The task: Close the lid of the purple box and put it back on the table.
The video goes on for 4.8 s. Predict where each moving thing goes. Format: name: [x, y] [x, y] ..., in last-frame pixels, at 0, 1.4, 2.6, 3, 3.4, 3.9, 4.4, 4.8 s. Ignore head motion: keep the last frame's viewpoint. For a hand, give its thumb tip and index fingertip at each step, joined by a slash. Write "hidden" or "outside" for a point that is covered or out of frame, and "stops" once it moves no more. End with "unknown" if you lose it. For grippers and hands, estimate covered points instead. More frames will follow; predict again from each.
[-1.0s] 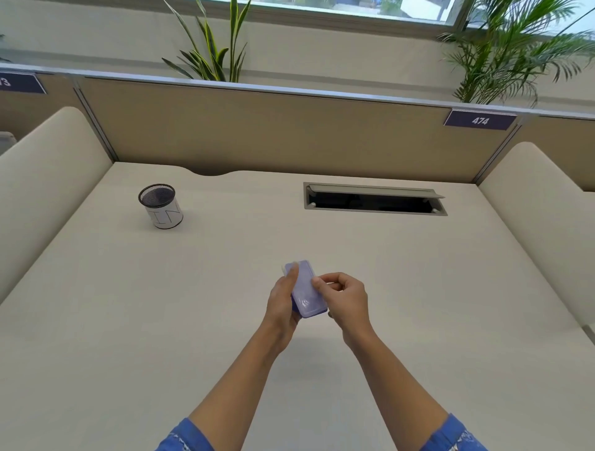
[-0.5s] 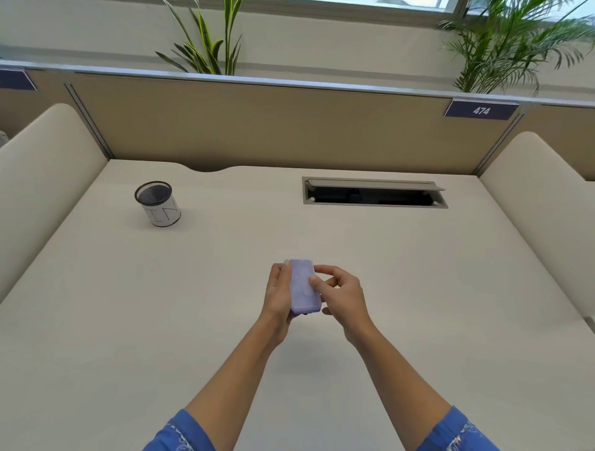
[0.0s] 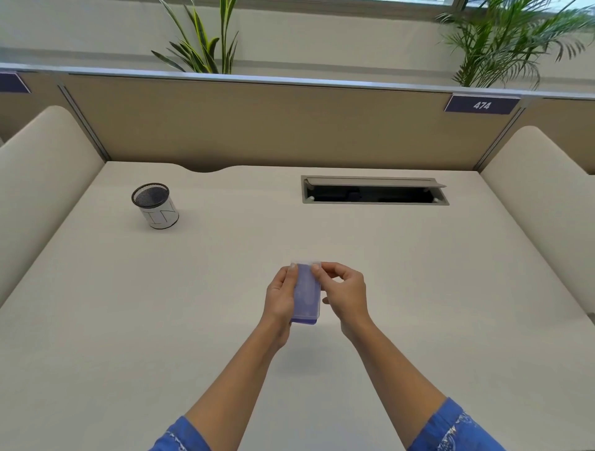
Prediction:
small purple box-like hole punch: [306, 293] [305, 291] [300, 257] [306, 257] [301, 246] [301, 253] [318, 257] [318, 252]
left hand: [296, 264]/[310, 268] [294, 258]/[302, 271] [274, 246]/[287, 252] [288, 240]/[287, 238] [277, 244]/[272, 235] [276, 255]/[272, 246] [297, 252]/[287, 235] [293, 247]/[296, 266]
right hand: [315, 264]/[313, 266] [313, 265]/[313, 264] [321, 264]/[322, 264] [325, 252]/[328, 256] [326, 239]/[330, 247] [329, 246]/[329, 248] [335, 247]/[335, 242] [336, 248]/[335, 244]

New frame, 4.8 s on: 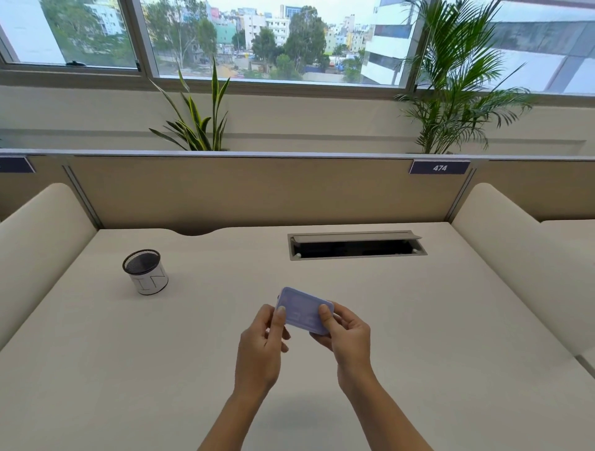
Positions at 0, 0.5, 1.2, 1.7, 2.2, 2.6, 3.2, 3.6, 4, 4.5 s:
small purple box-like hole punch: [305, 311] [308, 313] [310, 312] [318, 305] [308, 314] [300, 327] [293, 342] [299, 352] [379, 300] [439, 282]
left hand: [281, 308]/[285, 327] [283, 309]/[280, 331] [295, 307]/[295, 310] [318, 330]/[311, 295] [287, 339]/[289, 305] [272, 350]/[284, 316] [267, 354]/[283, 323] [278, 350]/[297, 323] [330, 314]/[323, 287] [346, 318]/[331, 293]
right hand: [322, 306]/[321, 302] [324, 310]/[324, 304] [319, 298]/[313, 296] [339, 289]/[327, 280] [332, 289]/[318, 291] [303, 316]/[302, 311] [295, 342]/[299, 328] [295, 353]/[297, 338] [372, 300]/[383, 301] [431, 283]/[444, 287]

